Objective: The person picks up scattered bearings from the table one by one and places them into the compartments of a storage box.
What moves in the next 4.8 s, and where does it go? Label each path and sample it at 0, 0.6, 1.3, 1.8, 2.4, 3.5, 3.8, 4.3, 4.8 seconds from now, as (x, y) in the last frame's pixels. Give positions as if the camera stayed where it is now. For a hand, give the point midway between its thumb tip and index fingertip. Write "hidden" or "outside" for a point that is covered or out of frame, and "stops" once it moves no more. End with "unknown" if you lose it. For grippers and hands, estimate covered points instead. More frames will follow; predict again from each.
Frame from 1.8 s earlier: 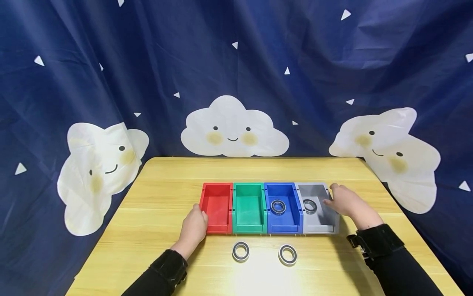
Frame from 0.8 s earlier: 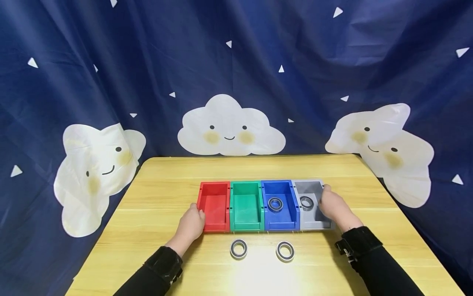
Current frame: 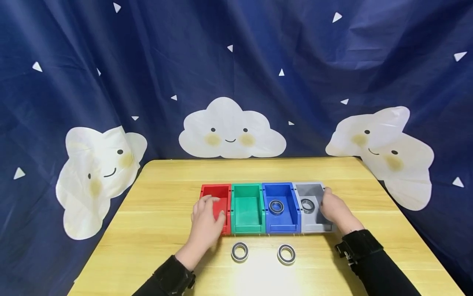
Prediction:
steel ball bearing: (286, 254) (286, 254) (290, 256) (289, 252) (289, 254) (276, 238) (266, 230) (255, 218) (251, 211)
left hand: (221, 206) (283, 246) (297, 261) (295, 262) (295, 263) (279, 242) (268, 234) (258, 222) (255, 213)

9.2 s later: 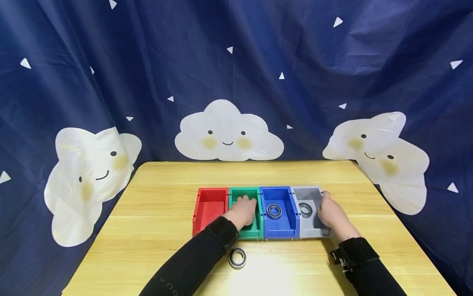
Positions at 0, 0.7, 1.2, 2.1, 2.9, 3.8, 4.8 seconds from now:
left hand: (253, 210) (253, 208) (255, 207) (254, 226) (249, 251) (247, 259) (247, 262)

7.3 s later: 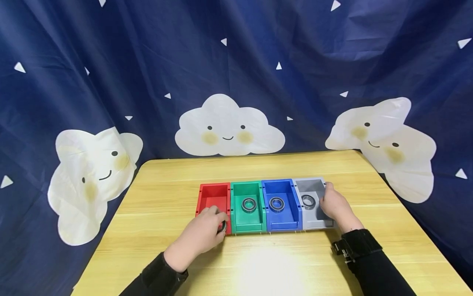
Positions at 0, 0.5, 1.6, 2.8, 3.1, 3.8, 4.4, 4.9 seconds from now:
steel ball bearing: (220, 226) (213, 211) (217, 203) (222, 205) (222, 205) hidden hidden hidden
left hand: (225, 228) (218, 213) (221, 206) (225, 206) stops

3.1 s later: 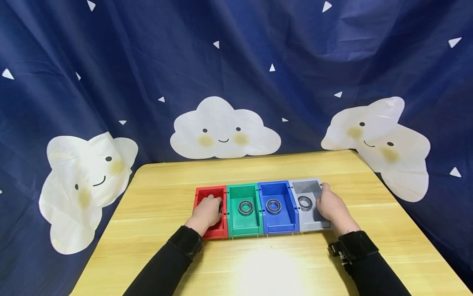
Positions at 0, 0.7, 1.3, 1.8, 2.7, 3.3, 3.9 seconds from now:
left hand: (221, 209) (221, 209) (221, 212) (222, 208) (213, 205) (202, 201) (191, 199)

